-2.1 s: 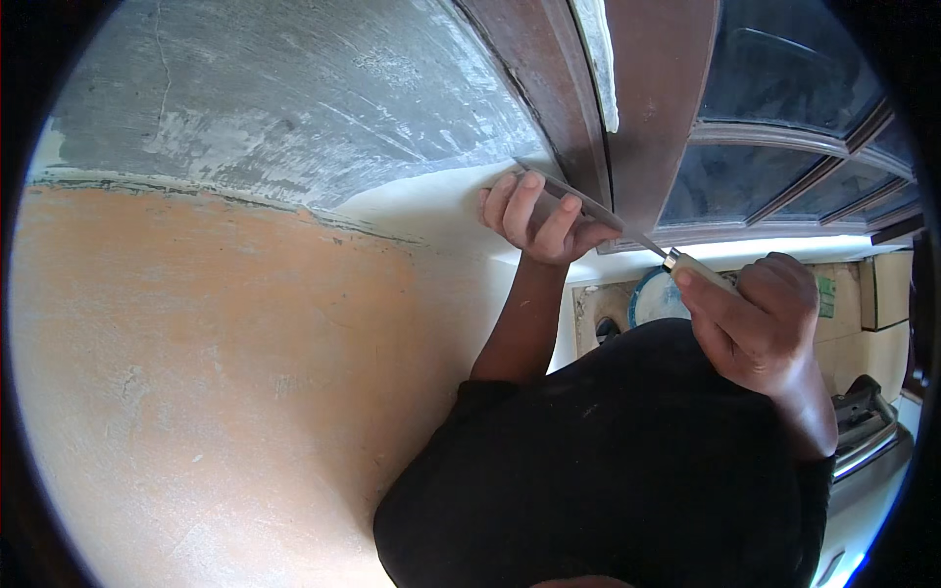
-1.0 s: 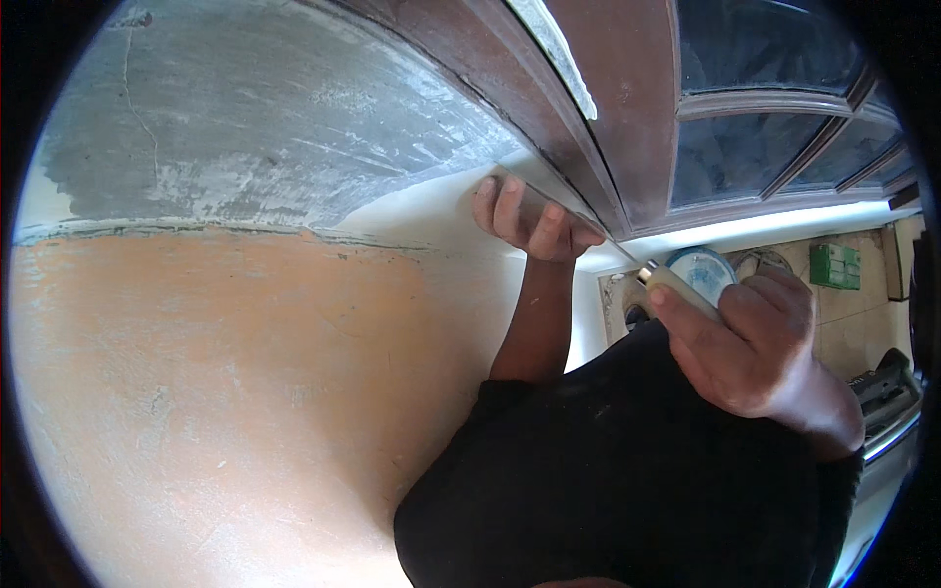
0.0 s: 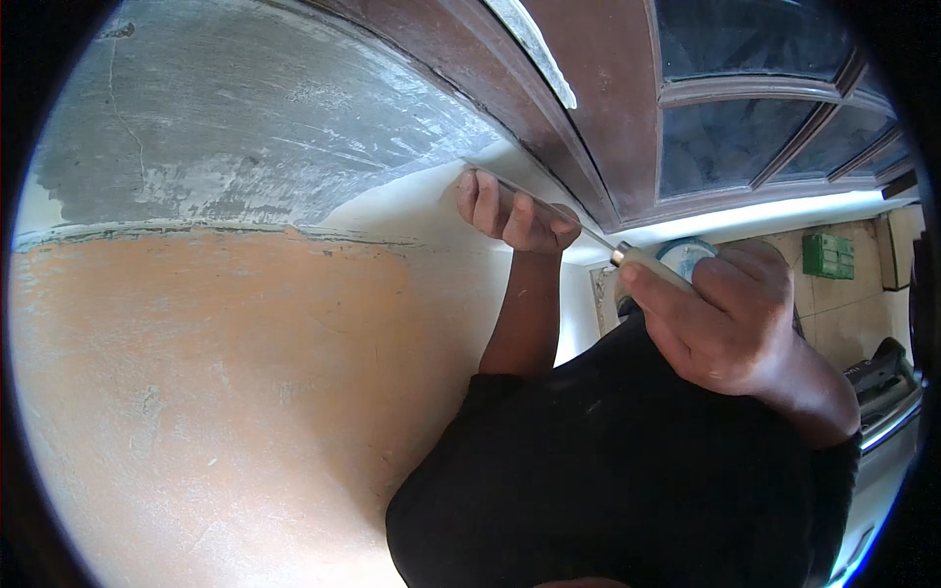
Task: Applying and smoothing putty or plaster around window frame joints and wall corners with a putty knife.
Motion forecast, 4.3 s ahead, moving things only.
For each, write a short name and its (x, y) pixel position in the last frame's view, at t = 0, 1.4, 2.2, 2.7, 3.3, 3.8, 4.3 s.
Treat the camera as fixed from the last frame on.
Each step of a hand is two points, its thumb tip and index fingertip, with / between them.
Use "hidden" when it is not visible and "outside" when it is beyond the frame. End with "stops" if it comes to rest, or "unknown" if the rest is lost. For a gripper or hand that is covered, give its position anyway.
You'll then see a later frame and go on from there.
putty knife with wooden handle: (600, 241) (708, 277) (722, 275) (641, 200) (641, 209) (635, 204) (644, 203)
right hand: (669, 292)/(644, 272) (752, 292)/(737, 265) (767, 288)/(744, 256) (698, 251)/(671, 219) (703, 275)/(658, 229) (701, 267)/(655, 222) (704, 265)/(653, 226)

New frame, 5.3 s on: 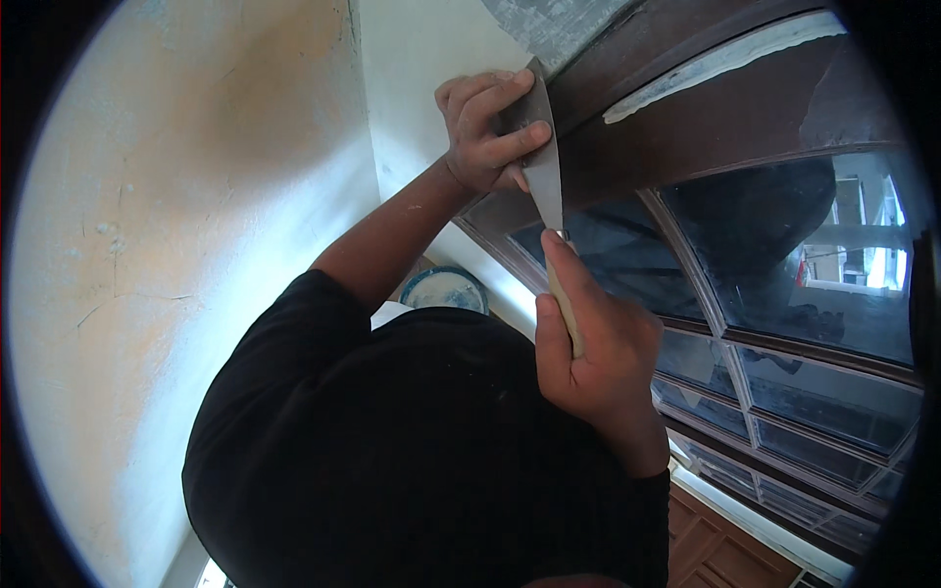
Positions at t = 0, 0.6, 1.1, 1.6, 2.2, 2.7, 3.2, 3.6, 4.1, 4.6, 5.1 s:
putty knife with wooden handle: (551, 213) (559, 207) (557, 216) (569, 219) (573, 211) (563, 208) (553, 212) (552, 211) (562, 218) (556, 201) (547, 198)
left hand: (538, 197)/(557, 137) (545, 188)/(556, 133) (543, 188)/(548, 132) (547, 193)/(556, 142) (556, 185)/(563, 140) (559, 205)/(563, 121) (550, 213)/(554, 117) (552, 215)/(555, 117) (555, 213)/(553, 115) (551, 205)/(548, 111) (547, 201)/(544, 109)
right hand: (558, 309)/(558, 245) (566, 305)/(563, 244) (565, 303)/(563, 245) (565, 303)/(565, 242) (572, 294)/(579, 237) (562, 295)/(580, 231) (545, 305)/(563, 237) (553, 306)/(570, 237) (557, 304)/(573, 236) (563, 291)/(576, 226) (552, 295)/(566, 223)

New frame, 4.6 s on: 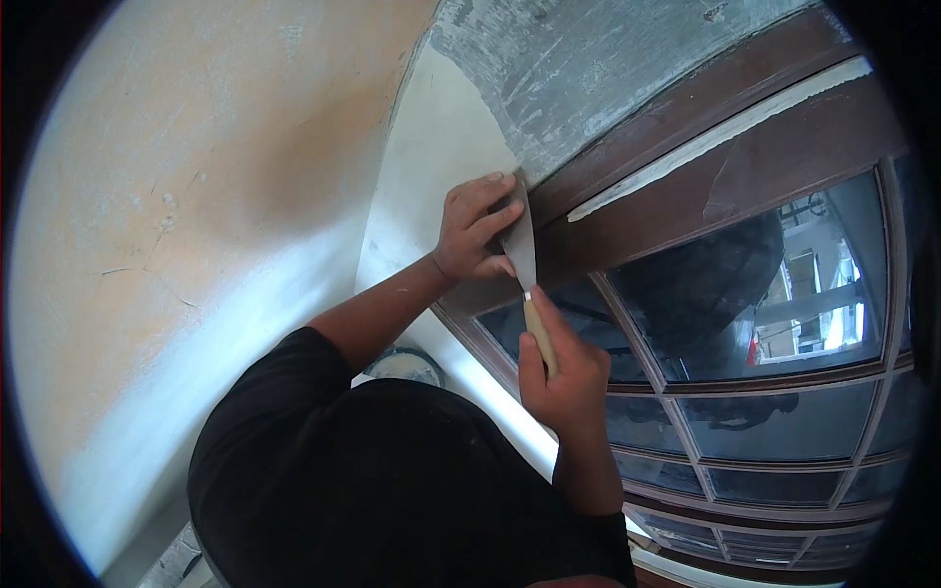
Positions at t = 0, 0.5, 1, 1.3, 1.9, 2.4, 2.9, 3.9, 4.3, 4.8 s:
putty knife with wooden handle: (526, 275) (520, 272) (525, 265) (523, 255) (518, 247) (510, 247) (505, 251) (491, 250) (482, 245) (480, 243)
left hand: (521, 280)/(526, 207) (518, 277)/(524, 204) (517, 260)/(517, 187) (518, 260)/(520, 185) (512, 253)/(513, 176) (506, 249)/(509, 170) (494, 248)/(509, 176) (483, 250)/(496, 174) (476, 244)/(491, 164) (470, 228)/(481, 164)
right hand: (528, 343)/(541, 292) (520, 345)/(533, 289) (524, 329)/(531, 278) (521, 324)/(535, 269) (513, 317)/(525, 262) (505, 310)/(519, 254) (494, 312)/(511, 258) (481, 311)/(500, 260) (479, 306)/(502, 257) (473, 317)/(489, 265)

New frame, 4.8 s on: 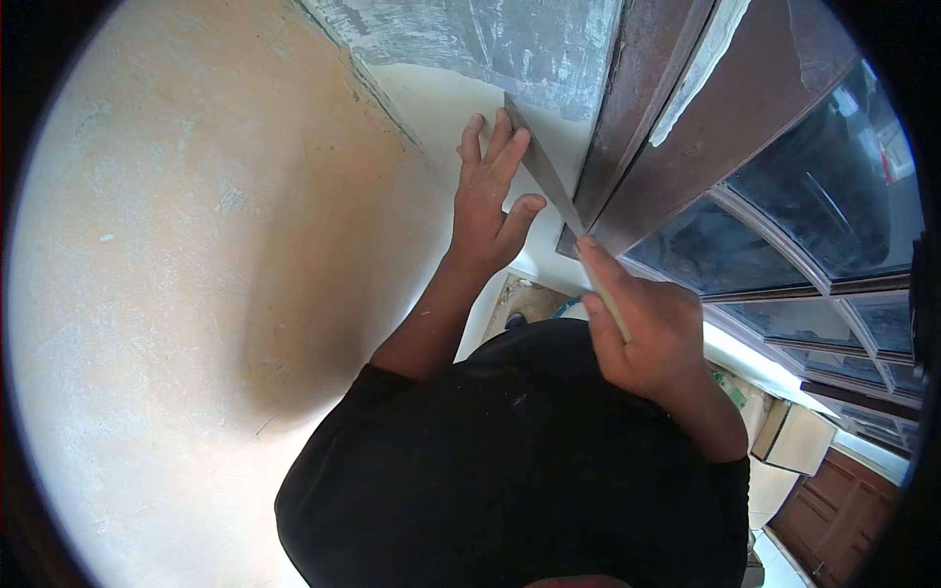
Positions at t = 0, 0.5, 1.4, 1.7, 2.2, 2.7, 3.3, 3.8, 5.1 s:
putty knife with wooden handle: (572, 219) (567, 219) (549, 208) (551, 214) (551, 214) (561, 220) (537, 206) (560, 223) (544, 214)
left hand: (555, 204)/(524, 128) (561, 218)/(517, 125) (544, 213)/(502, 118) (547, 224)/(502, 118) (538, 220)/(497, 117) (540, 232)/(502, 118) (511, 228)/(486, 107) (527, 235)/(507, 117) (512, 227)/(504, 114)
right hand: (601, 302)/(591, 243) (595, 301)/(584, 243) (589, 292)/(580, 237) (582, 300)/(573, 242) (577, 300)/(569, 242) (579, 300)/(573, 246) (575, 291)/(569, 233) (581, 303)/(578, 248) (575, 301)/(572, 243)

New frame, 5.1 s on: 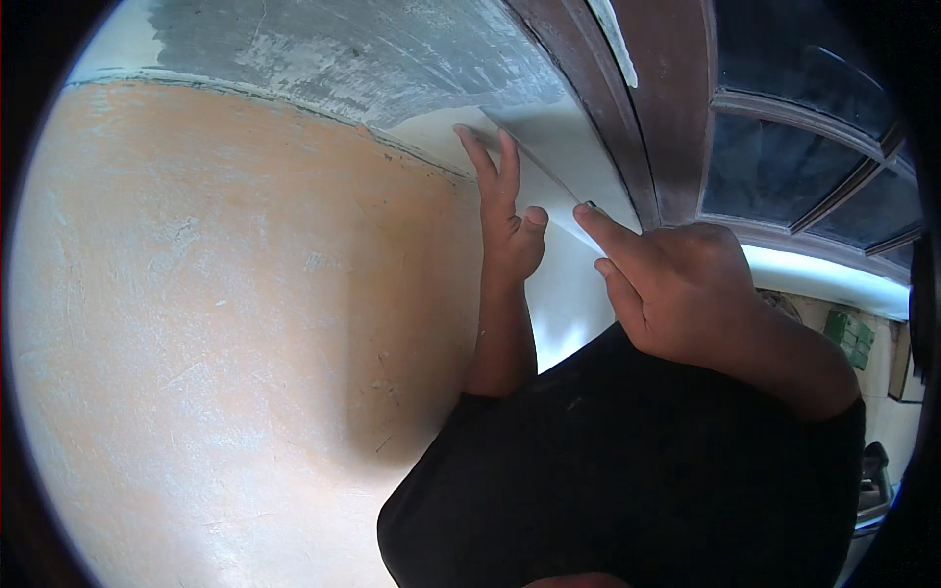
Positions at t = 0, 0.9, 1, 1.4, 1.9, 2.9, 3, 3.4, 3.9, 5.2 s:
putty knife with wooden handle: (573, 197) (562, 194) (576, 190) (656, 255) (734, 271) (613, 161) (613, 171) (680, 267) (728, 272) (644, 227)
left hand: (549, 219)/(510, 126) (543, 215)/(500, 126) (546, 212)/(501, 126) (565, 204)/(552, 173) (631, 226)/(632, 203) (577, 288)/(570, 276) (582, 287)/(576, 275) (605, 269)/(604, 259) (661, 264)/(657, 245) (587, 288)/(579, 263)
right hand: (631, 269)/(603, 213) (621, 261)/(596, 211) (620, 259)/(595, 211) (701, 305)/(685, 247) (777, 288)/(771, 267) (666, 215)/(669, 189) (662, 202)/(668, 179) (725, 281)/(726, 260) (772, 266)/(752, 264) (698, 248)/(698, 220)

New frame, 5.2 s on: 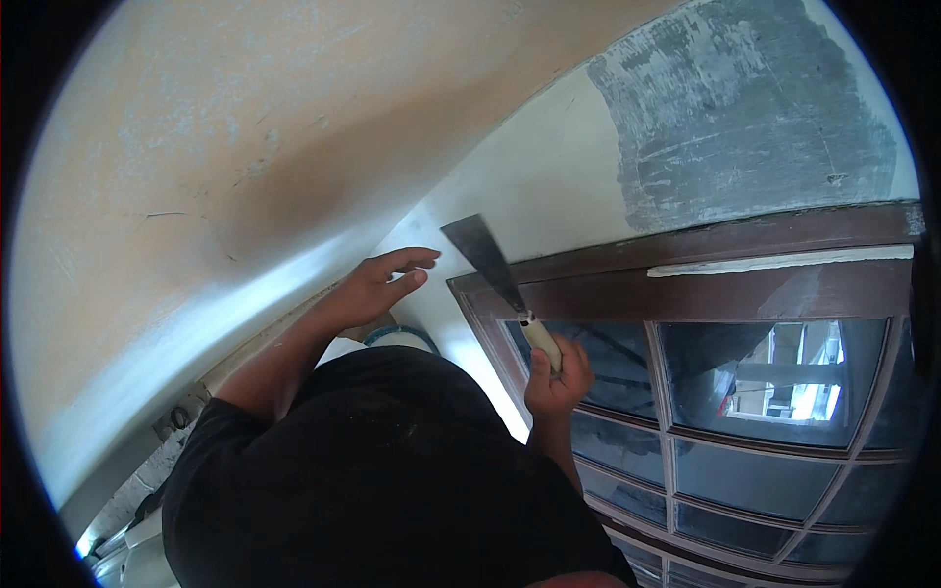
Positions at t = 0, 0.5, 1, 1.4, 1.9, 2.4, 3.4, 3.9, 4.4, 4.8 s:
putty knife with wooden handle: (515, 298) (596, 308) (576, 296) (582, 292) (575, 278) (570, 272) (566, 261) (571, 265) (577, 257) (576, 254)
left hand: (426, 278)/(432, 253) (566, 314)/(597, 263) (565, 309)/(594, 284) (563, 304)/(602, 269) (546, 280)/(599, 240) (548, 277)/(603, 244) (536, 260)/(595, 233) (533, 247)/(587, 214) (544, 233)/(598, 202) (538, 236)/(591, 208)
right hand: (534, 349)/(550, 337) (603, 368)/(611, 346) (550, 354)/(582, 342) (560, 340)/(597, 318) (557, 348)/(584, 306) (553, 339)/(578, 293) (559, 325)/(565, 300) (559, 327)/(574, 296) (556, 319)/(570, 291) (572, 320)/(580, 289)

